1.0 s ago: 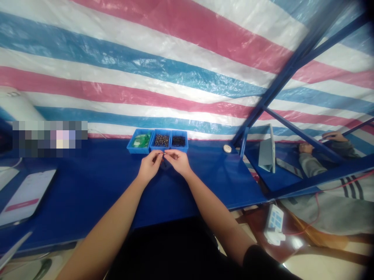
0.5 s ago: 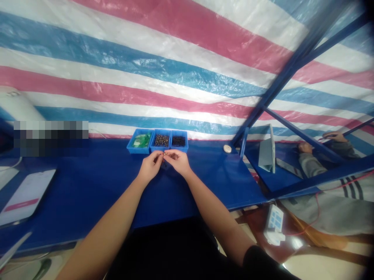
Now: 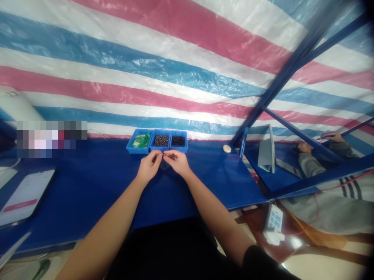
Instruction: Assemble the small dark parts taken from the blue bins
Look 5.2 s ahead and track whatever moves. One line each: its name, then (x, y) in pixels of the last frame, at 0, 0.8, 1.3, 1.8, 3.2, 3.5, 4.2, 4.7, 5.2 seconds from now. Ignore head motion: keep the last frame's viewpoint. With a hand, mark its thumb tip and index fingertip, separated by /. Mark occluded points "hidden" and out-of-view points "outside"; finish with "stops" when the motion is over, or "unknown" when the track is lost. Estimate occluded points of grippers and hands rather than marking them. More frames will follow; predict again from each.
small black plastic part: (164, 154) (169, 154) (165, 156) (165, 155) (166, 154) (165, 154) (165, 154) (175, 150) (177, 147)
left hand: (161, 156)/(162, 156) (169, 166)/(163, 167) (165, 158)/(165, 160) (163, 157)/(163, 156) (162, 156)/(162, 157) (163, 157)/(162, 155) (162, 156)/(162, 158) (163, 158)/(164, 156) (163, 158)/(161, 159)
right hand: (164, 158)/(164, 153) (170, 153)/(168, 151) (168, 159)/(163, 156) (167, 156)/(165, 153) (167, 156)/(165, 152) (167, 156)/(166, 152) (166, 156)/(165, 153) (176, 148)/(177, 146) (178, 147)/(180, 153)

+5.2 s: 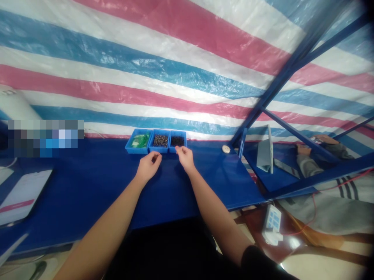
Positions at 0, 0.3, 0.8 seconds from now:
left hand: (162, 158)/(161, 159) (162, 159)/(154, 166) (161, 158)/(152, 169)
right hand: (178, 147)/(179, 154) (171, 152)/(177, 161) (172, 154)/(171, 168)

